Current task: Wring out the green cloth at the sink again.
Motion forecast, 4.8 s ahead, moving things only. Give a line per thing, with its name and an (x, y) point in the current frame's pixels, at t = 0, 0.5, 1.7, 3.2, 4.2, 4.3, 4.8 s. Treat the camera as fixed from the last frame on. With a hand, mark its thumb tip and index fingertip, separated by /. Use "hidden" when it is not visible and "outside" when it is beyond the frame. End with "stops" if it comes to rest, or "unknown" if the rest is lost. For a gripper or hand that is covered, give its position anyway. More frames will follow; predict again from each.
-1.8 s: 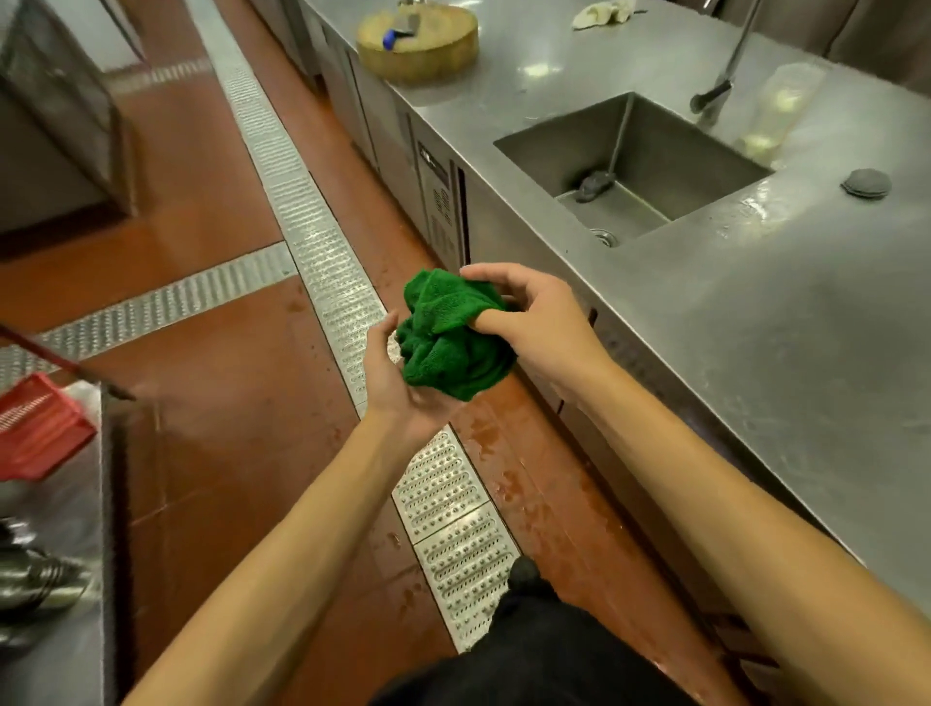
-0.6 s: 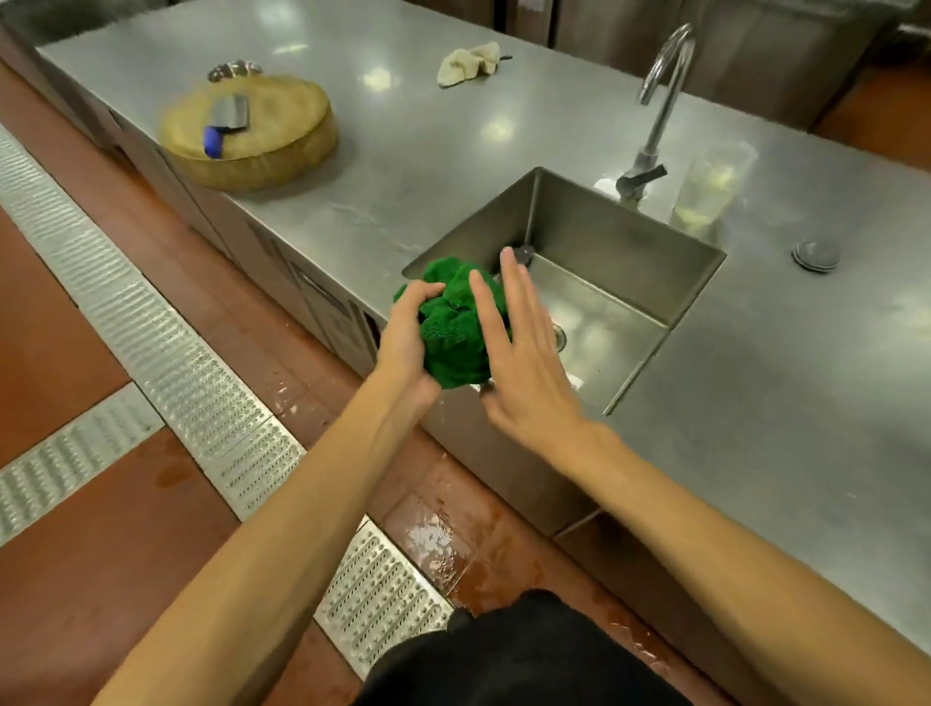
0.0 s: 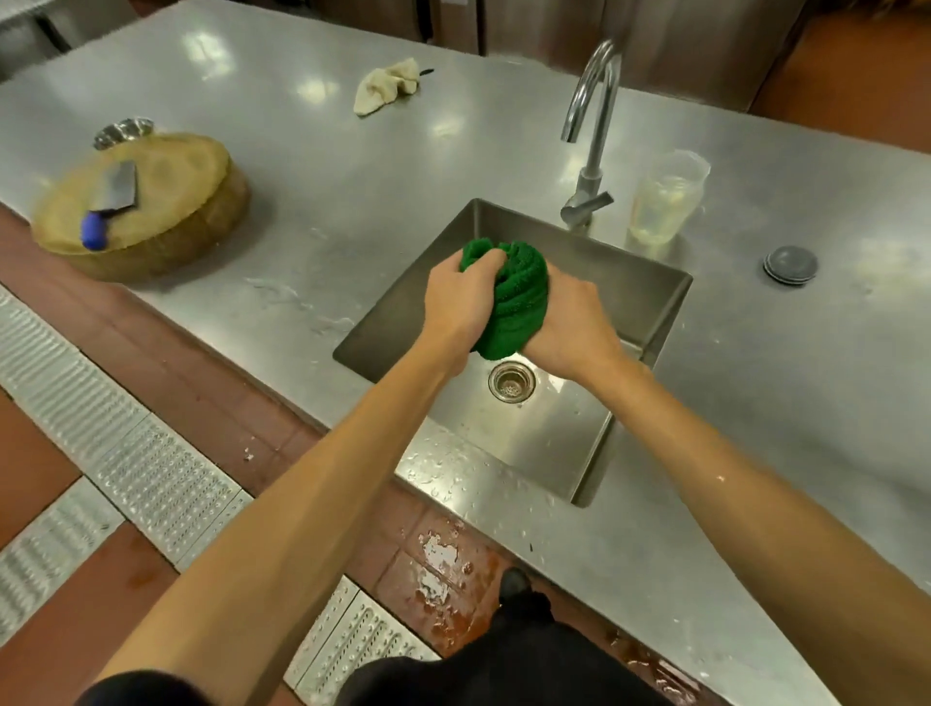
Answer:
green cloth: (508, 297) (540, 283) (506, 284) (532, 271) (516, 265) (521, 259) (543, 292)
left hand: (499, 261)/(501, 274) (517, 235)/(523, 266) (507, 269)/(497, 257) (540, 254)/(538, 246) (535, 269)/(522, 261) (536, 261)/(525, 253) (550, 287)/(553, 276)
right hand: (495, 317)/(507, 295) (547, 292)/(564, 294) (502, 334)/(530, 291) (525, 332)/(544, 314) (521, 290)/(540, 299) (518, 298)/(537, 303) (534, 365)/(532, 342)

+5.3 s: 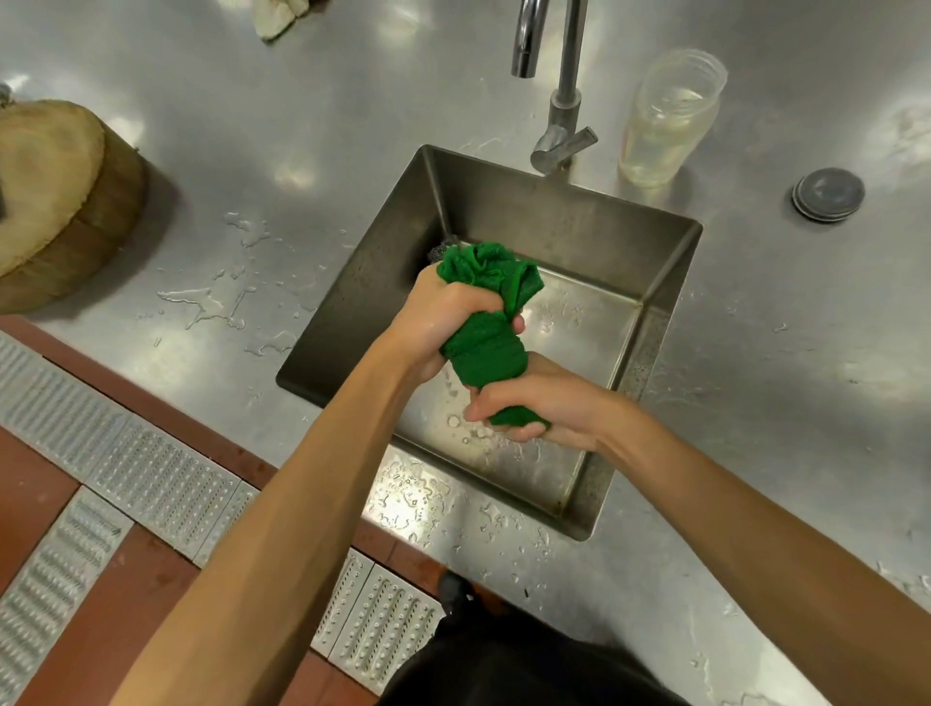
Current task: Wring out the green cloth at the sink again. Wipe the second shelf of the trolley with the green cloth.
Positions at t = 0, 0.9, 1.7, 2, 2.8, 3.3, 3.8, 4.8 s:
green cloth: (489, 328) (523, 312) (767, 589) outside hidden hidden hidden hidden
left hand: (504, 319)/(514, 295) (509, 262)/(495, 261) (768, 662)/(737, 483) outside unknown
right hand: (468, 422)/(482, 398) (538, 339)/(593, 291) (758, 598)/(871, 507) outside unknown

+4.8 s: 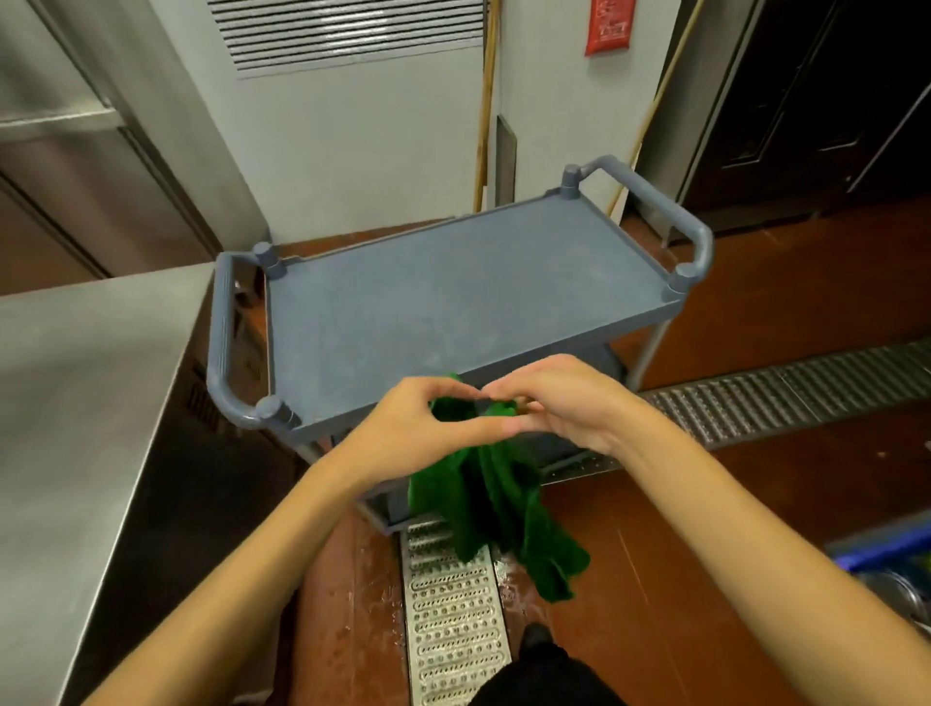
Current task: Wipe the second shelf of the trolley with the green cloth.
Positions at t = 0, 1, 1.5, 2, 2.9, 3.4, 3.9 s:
green cloth: (487, 488) (401, 275) (346, 237) (317, 163) (349, 276) (350, 289) (361, 321)
left hand: (515, 426)/(498, 404) (352, 243)/(386, 194) (275, 222)/(291, 177) (249, 169)/(255, 137) (360, 312)/(347, 282) (352, 300)/(347, 304) (364, 331)/(356, 341)
right hand: (495, 399)/(485, 397) (435, 288)/(441, 283) (396, 208)/(390, 192) (374, 136)/(357, 127) (395, 277)/(370, 266) (401, 290)/(378, 287) (413, 318)/(389, 315)

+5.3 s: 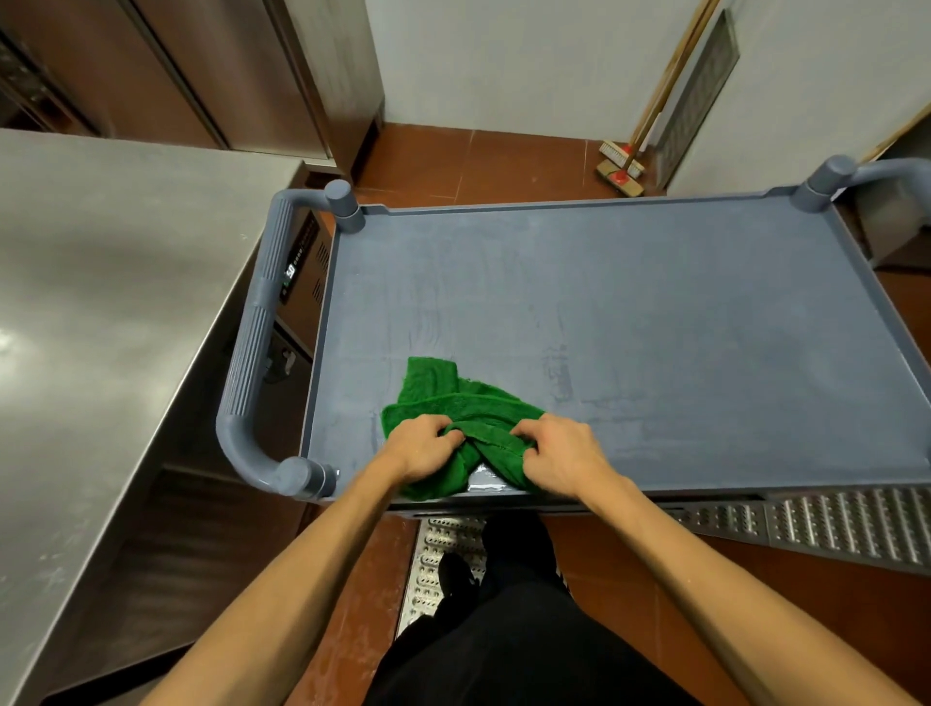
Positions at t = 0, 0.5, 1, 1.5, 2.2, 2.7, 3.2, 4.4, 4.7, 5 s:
green cloth: (463, 422) (465, 429) (462, 429) (488, 427) (639, 423) (617, 423) (531, 425) (376, 448) (393, 416) (426, 350)
left hand: (459, 431)/(448, 450) (472, 424)/(489, 432) (419, 391)/(430, 392) (356, 415)/(351, 408) (362, 414)/(361, 406) (366, 417)/(367, 406) (361, 413)/(365, 397) (353, 406)/(361, 393) (352, 402)/(357, 383) (347, 407)/(353, 379)
right hand: (536, 451)/(507, 427) (503, 436)/(508, 430) (471, 462)/(501, 390) (536, 443)/(533, 393) (687, 428)/(688, 377) (632, 450)/(654, 392) (530, 451)/(540, 393) (383, 468)/(368, 421) (408, 423)/(382, 387) (434, 360)/(421, 326)

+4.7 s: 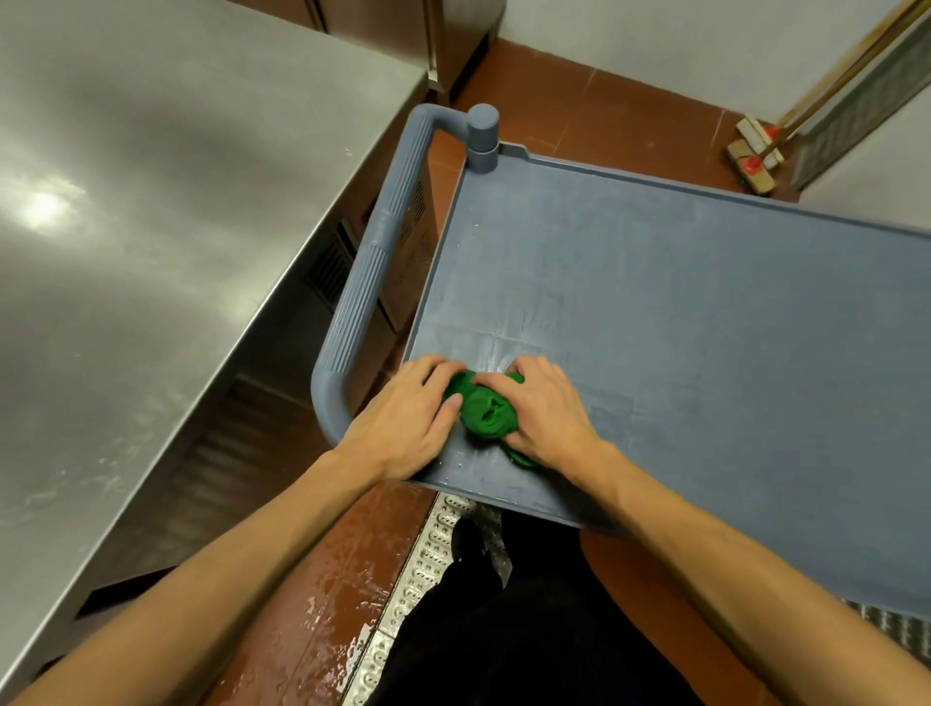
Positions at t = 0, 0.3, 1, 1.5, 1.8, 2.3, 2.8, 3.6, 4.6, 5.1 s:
green cloth: (489, 413) (539, 345) (539, 352) (491, 433) (493, 424) (492, 379) (505, 233) (494, 288) (652, 233) (834, 311)
left hand: (457, 395)/(461, 369) (449, 398)/(457, 363) (448, 393)/(458, 354) (427, 345)/(423, 301) (449, 261)/(425, 236) (438, 247)/(438, 258) (438, 246)/(444, 249) (457, 204)/(449, 210) (460, 206)/(459, 195) (461, 211)/(457, 194)
right hand: (504, 426)/(482, 377) (546, 358)/(540, 315) (538, 366)/(526, 329) (478, 487)/(464, 408) (476, 478)/(470, 398) (479, 407)/(482, 345) (483, 221)/(495, 184) (474, 320)/(461, 270) (640, 211)/(664, 180) (827, 276)/(873, 271)

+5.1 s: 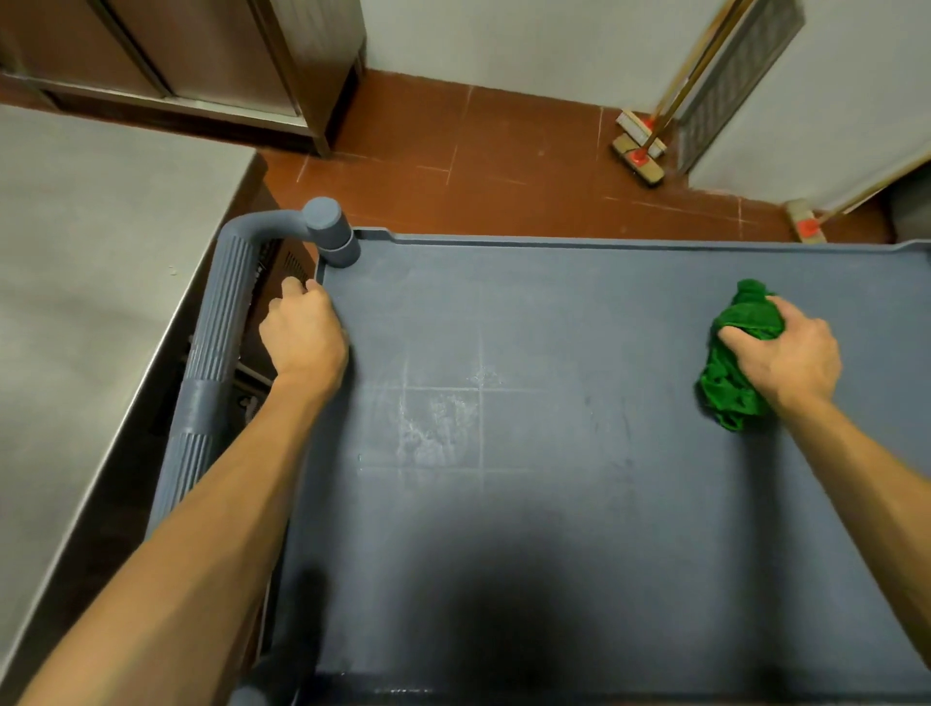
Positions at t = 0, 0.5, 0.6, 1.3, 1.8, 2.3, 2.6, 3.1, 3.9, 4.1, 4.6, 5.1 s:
green cloth: (740, 357) (597, 450) (569, 473) (446, 605) (380, 661) (436, 664) (520, 654) (670, 656) (483, 673) (405, 668) (383, 591) (518, 596)
left hand: (316, 324)/(307, 305) (319, 330)/(301, 308) (320, 331)/(301, 311) (284, 406)/(272, 377) (303, 557)/(321, 524) (310, 555)/(319, 531) (311, 563)/(319, 538) (307, 585)/(317, 555) (309, 622)/(314, 580) (298, 626)/(306, 579) (289, 621)/(301, 585) (286, 628)/(298, 597)
right hand: (725, 327)/(768, 304) (568, 460)/(584, 403) (547, 493)/(555, 430) (426, 671)/(421, 585) (351, 697)/(297, 658) outside/(374, 705) outside/(475, 705) outside/(628, 701) outside outside (387, 630)/(368, 557) (506, 595)/(543, 527)

